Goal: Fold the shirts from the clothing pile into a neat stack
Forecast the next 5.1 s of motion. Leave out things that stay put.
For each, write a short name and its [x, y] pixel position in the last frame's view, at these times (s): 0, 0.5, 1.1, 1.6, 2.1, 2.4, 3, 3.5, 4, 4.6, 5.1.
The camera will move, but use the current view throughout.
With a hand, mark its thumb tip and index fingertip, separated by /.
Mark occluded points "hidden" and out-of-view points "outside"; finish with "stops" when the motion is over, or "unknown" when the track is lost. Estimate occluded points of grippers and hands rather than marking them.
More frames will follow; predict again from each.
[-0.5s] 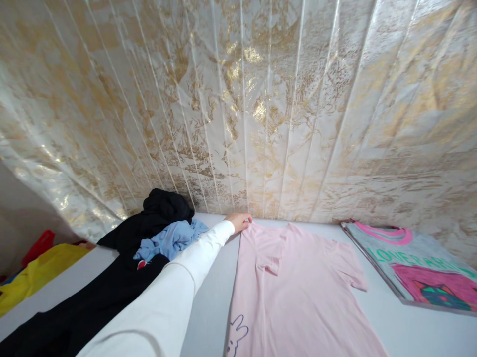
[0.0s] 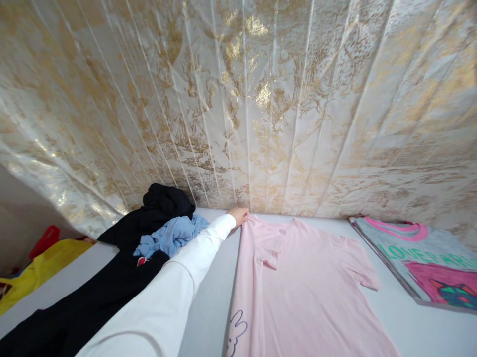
light pink T-shirt: [298, 288] [299, 290] [301, 289] [300, 284] [300, 291] [302, 288] [304, 291] [304, 288] [299, 276] stops
left hand: [250, 220]/[249, 217] [249, 275]/[258, 254] [234, 355]/[247, 330] unknown

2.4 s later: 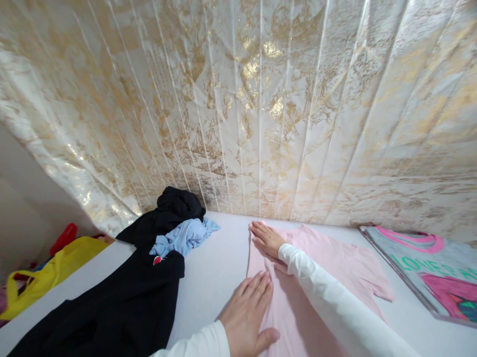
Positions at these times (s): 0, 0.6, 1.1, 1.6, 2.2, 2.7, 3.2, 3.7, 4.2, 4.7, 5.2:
light pink T-shirt: [313, 294] [315, 296] [316, 293] [310, 282] [311, 282] [312, 283] [314, 278] [312, 275] [310, 279] [312, 281] [307, 283]
left hand: [284, 334]/[276, 285] outside/[280, 351] [263, 345]/[270, 307] [275, 242]/[268, 228] [273, 244]/[280, 237] [282, 243]/[286, 234] [293, 235]/[292, 236] [278, 232]/[283, 230] [276, 250]/[273, 234] [281, 254]/[290, 255] [280, 257]/[289, 256]
right hand: [253, 238]/[250, 227] [253, 240]/[251, 226] [262, 245]/[259, 230] [284, 254]/[286, 237] [294, 275]/[279, 268] [289, 277]/[285, 282] [287, 271]/[288, 278] [290, 275]/[288, 279] [333, 263]/[324, 251] [368, 260]/[359, 250] [334, 240]/[326, 232]

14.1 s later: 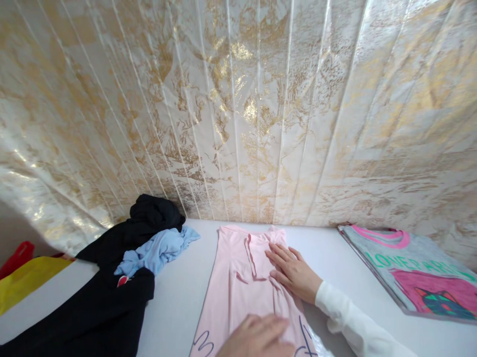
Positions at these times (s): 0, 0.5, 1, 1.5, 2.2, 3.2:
light pink T-shirt: [253, 295] [257, 290] [258, 284] [261, 283] [261, 287] [260, 280]
right hand: [273, 270]/[268, 252] [274, 259]/[275, 236] [281, 232]/[272, 228] [281, 234]/[280, 236] [287, 249]/[280, 237] [288, 246]/[288, 231]

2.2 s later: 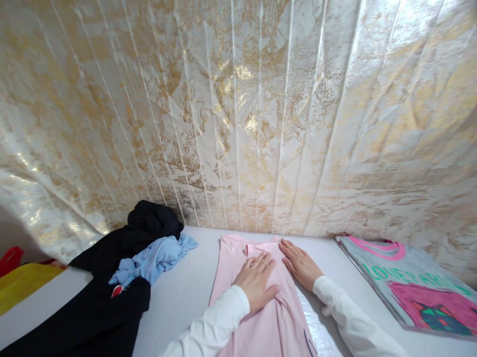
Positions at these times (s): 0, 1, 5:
left hand: [280, 289]/[277, 263] [279, 235]/[278, 235] unknown
right hand: [284, 260]/[278, 247] [286, 257]/[286, 241] [295, 263]/[292, 262]

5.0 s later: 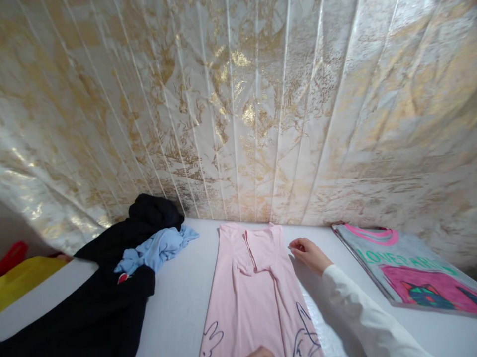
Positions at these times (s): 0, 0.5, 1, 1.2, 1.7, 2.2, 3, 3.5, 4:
right hand: [293, 249]/[290, 248] [283, 234]/[285, 228] [287, 239]/[287, 237] [286, 230]/[292, 235] [285, 231]/[288, 229] [283, 228]/[285, 228] [285, 232]/[287, 234] [270, 255]/[273, 236] [282, 244]/[278, 230]

